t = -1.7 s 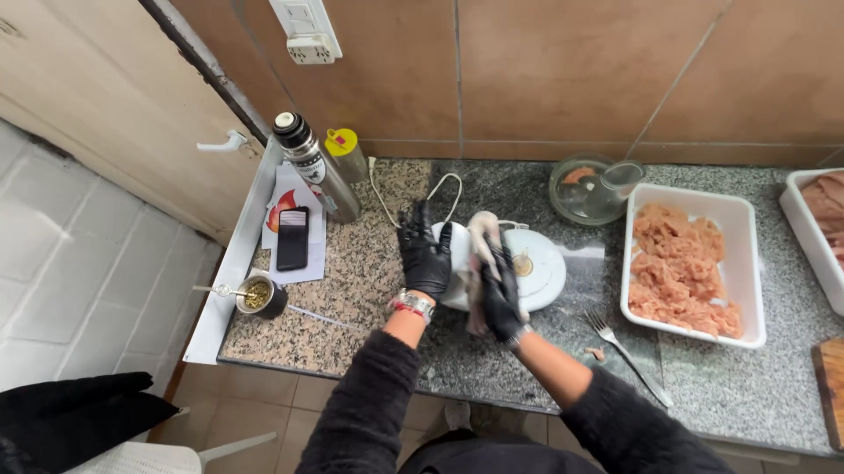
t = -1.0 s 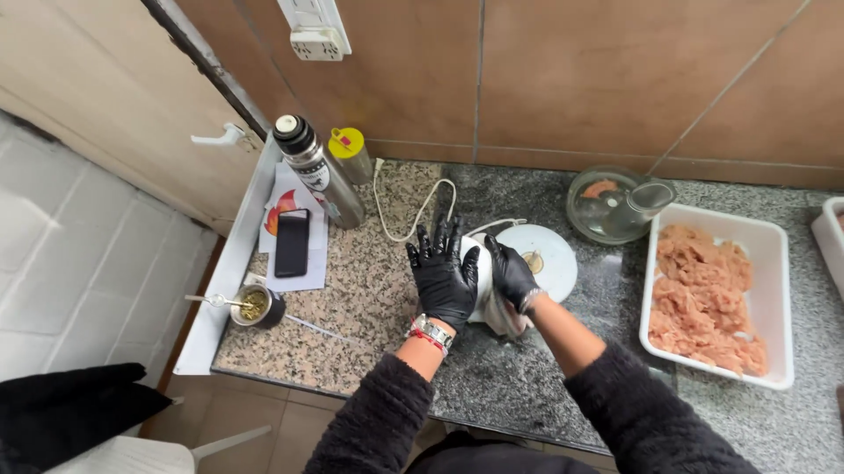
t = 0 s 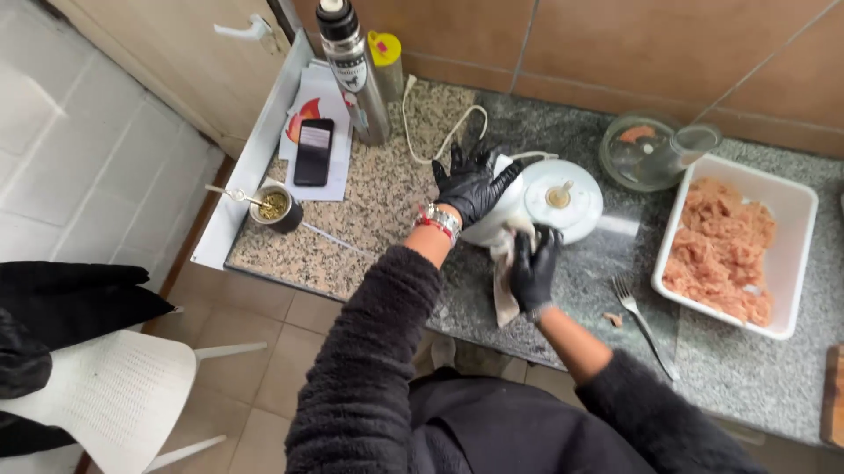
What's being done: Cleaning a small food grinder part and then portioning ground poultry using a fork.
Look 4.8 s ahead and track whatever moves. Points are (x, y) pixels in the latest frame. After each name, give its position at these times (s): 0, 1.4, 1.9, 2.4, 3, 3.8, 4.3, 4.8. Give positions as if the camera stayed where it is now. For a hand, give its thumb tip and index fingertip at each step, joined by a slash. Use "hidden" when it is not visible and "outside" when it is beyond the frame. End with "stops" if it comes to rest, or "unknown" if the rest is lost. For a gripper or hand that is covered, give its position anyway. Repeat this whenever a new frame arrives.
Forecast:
stained white cloth: (506, 263) (547, 298) (531, 184) (547, 229) (580, 222) (584, 175) (519, 249) (479, 292)
left hand: (518, 179)/(498, 154) (545, 297)/(557, 280) (527, 188)/(516, 155) (529, 185)/(516, 169) (525, 195)/(522, 171) stops
right hand: (512, 246)/(517, 236) (551, 336)/(555, 310) (530, 208)/(532, 183) (549, 245)/(543, 235) (578, 215)/(575, 199) (584, 196)/(574, 183) (524, 250)/(526, 238) (454, 290)/(448, 274)

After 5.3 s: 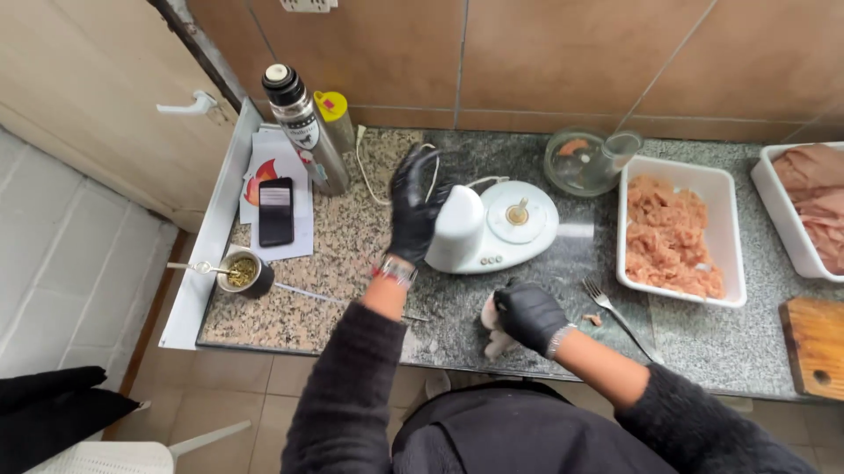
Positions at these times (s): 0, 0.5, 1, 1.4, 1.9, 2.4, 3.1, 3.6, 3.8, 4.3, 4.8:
white food grinder base: (488, 230) (488, 230) (479, 211) (473, 232) (471, 239) (481, 238) (476, 232) (483, 231) (487, 229) (489, 234) (490, 225)
stained white cloth: (496, 327) (513, 295) stops
left hand: (459, 183)/(445, 153) (400, 212)/(401, 204) (406, 232)/(416, 234) (467, 297)/(414, 234) (500, 322)/(446, 262) (479, 305)/(456, 262) (476, 300)/(456, 257) (477, 296)/(450, 255) (476, 293)/(443, 255) (470, 297)/(440, 252) (465, 279)/(433, 237)
right hand: (498, 313)/(502, 306) (538, 225)/(544, 202) (456, 237)/(454, 170) (458, 313)/(446, 246) (481, 323)/(465, 249) (437, 171)/(430, 168) (430, 199)/(425, 201) (494, 154)/(483, 154) (509, 155)/(495, 150) (520, 158)/(507, 145) (547, 165)/(534, 157)

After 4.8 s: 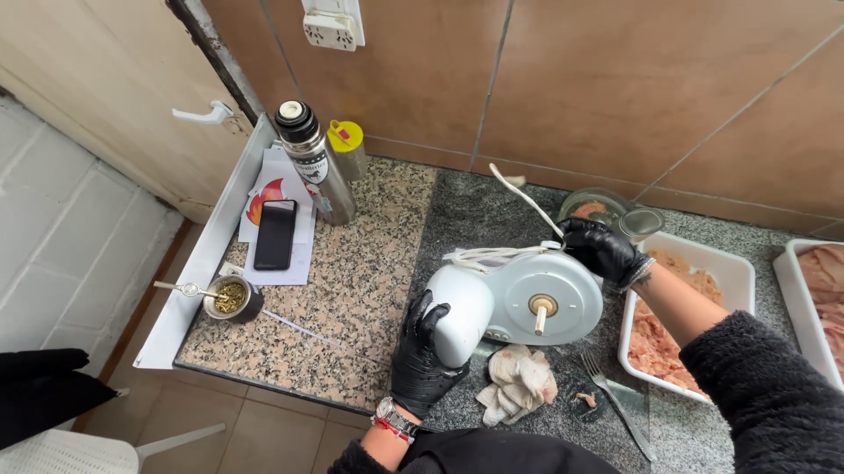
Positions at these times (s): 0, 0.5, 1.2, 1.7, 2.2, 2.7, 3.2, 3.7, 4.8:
white food grinder base: (504, 303) (506, 305) (506, 311) (504, 305) (510, 308) (516, 309) (517, 297) (505, 289) outside
left hand: (467, 355)/(444, 307) (466, 356)/(444, 300) (476, 361)/(463, 305) (470, 366)/(463, 310) (470, 363)/(457, 311) (470, 357)/(458, 299) (473, 338)/(456, 278) (450, 334)/(426, 271) outside
right hand: (565, 243)/(552, 231) (573, 253)/(566, 241) (491, 269)/(483, 248) (458, 254)/(456, 247) (538, 233)/(531, 237) (587, 275)/(587, 260) (565, 274)/(574, 248) (540, 274)/(558, 204) unknown

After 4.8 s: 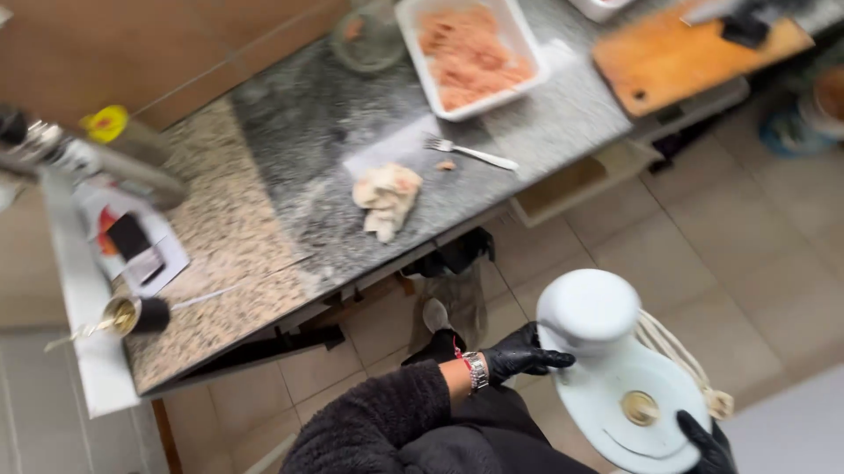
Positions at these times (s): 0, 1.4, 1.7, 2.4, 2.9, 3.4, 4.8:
white food grinder base: (617, 375) (486, 209) (483, 210) hidden hidden hidden hidden
stained white cloth: (386, 198) (386, 198) (386, 198) (386, 198) (386, 198) (389, 122) hidden
clear plastic grinder lid: (369, 37) (369, 37) (369, 37) (369, 37) (369, 37) (369, 37) outside
white tray of ground poultry: (470, 50) (470, 50) (470, 50) (470, 50) (470, 50) (470, 50) (406, 58)
left hand: (568, 350)/(572, 336) (477, 238)/(469, 224) (472, 223)/(468, 213) (533, 257)/(526, 227) (506, 185)/(505, 158) (383, 150)/(394, 123) outside

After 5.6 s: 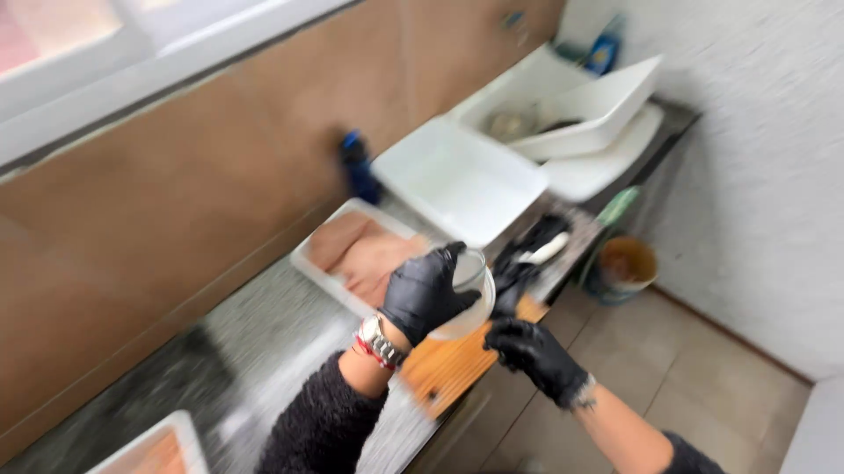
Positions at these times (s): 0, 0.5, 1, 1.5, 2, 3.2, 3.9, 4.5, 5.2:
clear plastic grinder lid: (462, 292) (569, 96) (553, 114) (529, 100) (529, 100) hidden hidden hidden hidden
metal fork: outside outside outside outside outside (300, 468) (234, 457) (253, 434) (221, 445)
left hand: (474, 292)/(461, 243) (586, 108)/(580, 71) (561, 118)/(573, 103) (573, 110)/(571, 111) (512, 252)/(507, 254) outside outside outside outside
right hand: (498, 339)/(490, 342) (644, 239)/(631, 242) (678, 203)/(666, 207) (653, 178)/(637, 180) (546, 263)/(529, 269) (321, 460)/(318, 460) (269, 466)/(260, 454) (269, 453)/(273, 437) (249, 442)/(238, 436)

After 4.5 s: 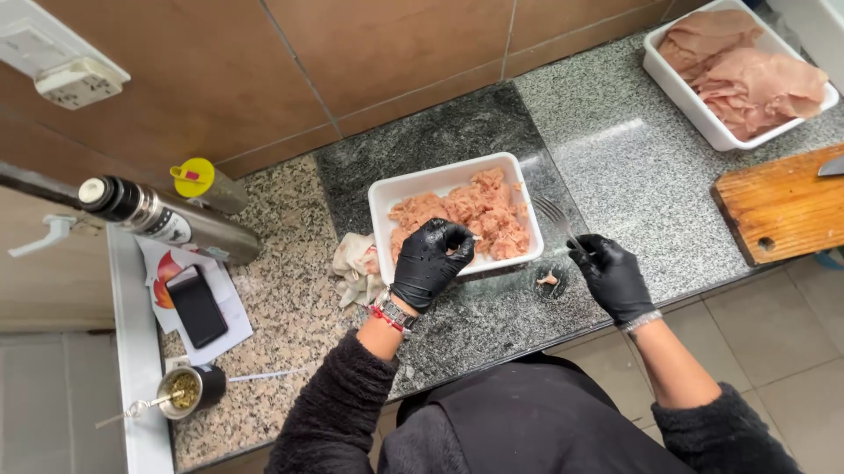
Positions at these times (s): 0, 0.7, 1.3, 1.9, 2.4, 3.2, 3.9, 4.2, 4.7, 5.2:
white tray of ground poultry: (455, 219) (455, 219) (455, 219) (455, 219) (455, 219) (455, 219) (455, 219) (455, 219) (470, 239) (468, 240)
metal fork: (567, 230) (546, 227) (565, 214) (571, 223) (539, 230) (544, 235) (532, 248) (532, 259) (529, 255) (535, 253)
left hand: (471, 244)/(466, 238) (467, 219)/(460, 218) (480, 242)/(473, 238) (551, 286)/(548, 281) (476, 323)/(487, 293) (483, 263)/(486, 254) (473, 297)/(471, 297) (469, 315)/(462, 315) (469, 320)/(467, 301) (480, 322)/(473, 297)
right hand: (572, 253)/(576, 242) (563, 235)/(553, 225) (573, 229)/(573, 218) (585, 244)/(583, 235) (568, 254)/(559, 241) (573, 256)/(566, 244) (560, 265)/(553, 253) stops

